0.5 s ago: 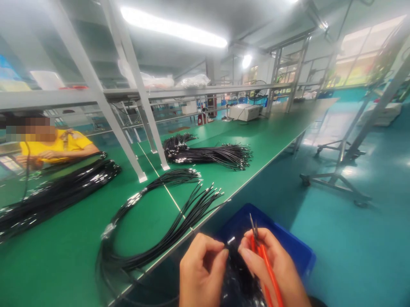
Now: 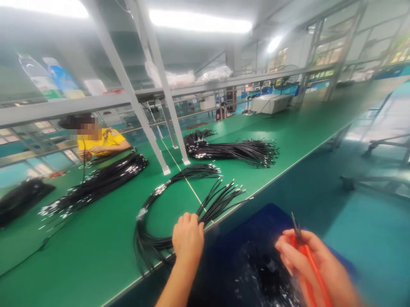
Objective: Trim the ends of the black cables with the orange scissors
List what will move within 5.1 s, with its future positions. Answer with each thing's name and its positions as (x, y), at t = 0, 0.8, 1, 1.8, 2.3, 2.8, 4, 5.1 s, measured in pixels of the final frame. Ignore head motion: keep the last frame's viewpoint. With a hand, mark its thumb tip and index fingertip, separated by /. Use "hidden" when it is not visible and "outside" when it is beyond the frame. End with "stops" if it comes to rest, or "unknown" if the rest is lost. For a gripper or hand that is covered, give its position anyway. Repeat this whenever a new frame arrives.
orange scissors: (305, 256) (312, 261) (311, 262) (297, 264) (292, 264) (285, 260) (281, 257) (291, 262)
black cable: (196, 218) (275, 244) (271, 248) (267, 258) (262, 252) (261, 248) (263, 242) (246, 240)
left hand: (201, 222)/(205, 225) (273, 244)/(278, 250) (267, 251)/(264, 255) (274, 264)/(257, 262) (262, 242)/(258, 251) (248, 238)/(250, 234) (255, 237)/(260, 249) (250, 245)/(243, 254)
right hand: (276, 238)/(285, 235) (282, 237)/(290, 233) (280, 241)/(287, 235) (275, 243)/(278, 243) (271, 249)/(272, 247) (267, 238)/(268, 239) (262, 235)/(257, 245) (264, 236)/(273, 230)

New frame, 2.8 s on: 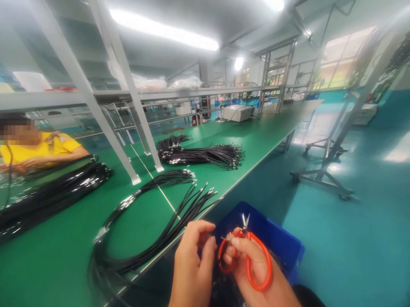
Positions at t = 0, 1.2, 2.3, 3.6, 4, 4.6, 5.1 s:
orange scissors: (247, 250) (244, 248) (252, 251) (229, 265) (232, 263) stops
black cable: (228, 244) (229, 238) (216, 240) (213, 240) (212, 237) (210, 238) (215, 237)
left hand: (218, 237)/(219, 233) (222, 234)/(227, 246) (219, 244)/(214, 255) (214, 243)/(216, 247) (213, 238)/(215, 242) (212, 237)/(215, 241) (214, 240)/(217, 244)
right hand: (233, 234)/(234, 235) (228, 231)/(225, 243) (231, 233)/(238, 225) (208, 270)/(216, 263) (210, 270)/(221, 265) unknown

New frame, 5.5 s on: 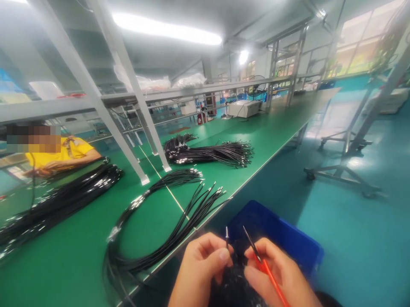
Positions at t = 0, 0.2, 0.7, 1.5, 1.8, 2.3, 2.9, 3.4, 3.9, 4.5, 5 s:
orange scissors: (265, 266) (267, 263) (262, 256) (271, 257) (260, 276) (258, 268) (279, 258) (294, 251) (297, 248) (288, 252) (289, 253)
black cable: (227, 242) (229, 243) (239, 255) (240, 250) (230, 242) (231, 242) (235, 245) (219, 253) hidden hidden hidden
black cable: hidden hidden hidden hidden hidden hidden hidden hidden hidden (188, 306) (232, 294)
left hand: (230, 248)/(227, 255) (233, 252)/(229, 257) (243, 259)/(233, 269) (238, 254)/(236, 267) (234, 250)/(223, 257) (235, 250)/(225, 257) (229, 246)/(241, 256) (217, 254)/(223, 257) (200, 264)/(203, 269) outside/(214, 300) (226, 290)/(229, 302)
right hand: (238, 266)/(249, 260) (241, 259)/(249, 255) (239, 237)/(247, 233) (248, 249)/(254, 242) (252, 297)/(245, 295) (248, 285)/(239, 281) (269, 257)/(259, 247) (273, 229)/(272, 227) (273, 227)/(272, 225) (263, 232)/(264, 228) (264, 233)/(266, 229)

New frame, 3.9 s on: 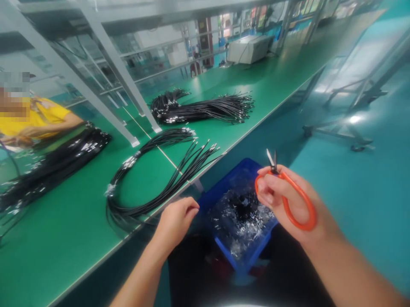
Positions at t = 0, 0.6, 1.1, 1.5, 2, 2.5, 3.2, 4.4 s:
orange scissors: (283, 191) (274, 194) (274, 195) (274, 199) (255, 209) (254, 210) (267, 203) (272, 202)
black cable: hidden (188, 233) (223, 225) (215, 210) (212, 222) (195, 210) (208, 202) (221, 203)
left hand: (194, 208)/(198, 211) (209, 233)/(208, 228) (217, 222)/(219, 229) (212, 214)/(207, 216) (214, 219)/(213, 220) (211, 213)/(205, 218) (214, 207)/(208, 209) (222, 206)/(217, 208)
right hand: (263, 175)/(262, 173) (252, 180)/(253, 177) (253, 180)/(256, 178) (250, 184)/(255, 180) (228, 195)/(239, 188) (229, 195)/(238, 190) (242, 190)/(249, 185) (247, 187)/(254, 182)

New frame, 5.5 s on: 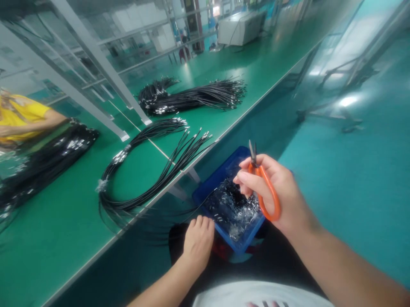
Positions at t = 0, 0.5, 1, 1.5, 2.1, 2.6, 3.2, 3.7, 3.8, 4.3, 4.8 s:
orange scissors: (261, 183) (263, 183) (262, 184) (233, 188) (238, 207) (228, 212) (261, 186) (258, 175) (259, 173) (257, 174) (247, 174)
black cable: (209, 217) (216, 218) (189, 185) (199, 211) (190, 198) (190, 198) hidden hidden hidden hidden hidden
black cable: hidden hidden hidden hidden hidden hidden hidden (173, 171) (174, 170) (222, 172) (223, 179)
left hand: (207, 230)/(212, 229) (206, 221)/(211, 224) (189, 202)/(187, 204) (198, 220)/(197, 220) (198, 202)/(195, 204) (198, 207)/(196, 205) (220, 210)/(221, 209) (170, 177)/(174, 180) (171, 173)/(174, 172) (223, 173)/(221, 181) (226, 178)/(223, 186)
right hand: (235, 173)/(243, 167) (238, 173)/(246, 168) (238, 169)/(246, 166) (207, 177)/(217, 171) (226, 221)/(220, 218) (224, 223)/(212, 227) (237, 187)/(235, 181) (235, 174)/(236, 172) (234, 169)/(237, 169) (233, 165)/(240, 158) (227, 166)/(229, 163)

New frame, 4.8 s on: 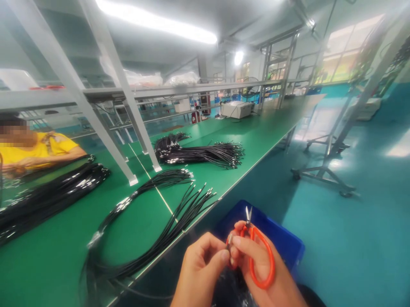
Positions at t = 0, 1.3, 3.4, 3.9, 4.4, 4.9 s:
orange scissors: (252, 247) (238, 245) (228, 262) (227, 265) (244, 260) (244, 249)
black cable: (229, 249) (215, 241) (206, 235) (208, 238) (212, 236) (220, 238)
left hand: (232, 249)/(228, 259) (200, 234)/(208, 232) (206, 236)/(208, 240) (207, 240)/(211, 246) (208, 239)/(213, 243) (216, 241)/(220, 250)
right hand: (233, 235)/(234, 229) (223, 234)/(223, 228) (206, 268)/(219, 261) (207, 266)/(217, 261) (220, 263)/(231, 256) (223, 236)/(233, 226)

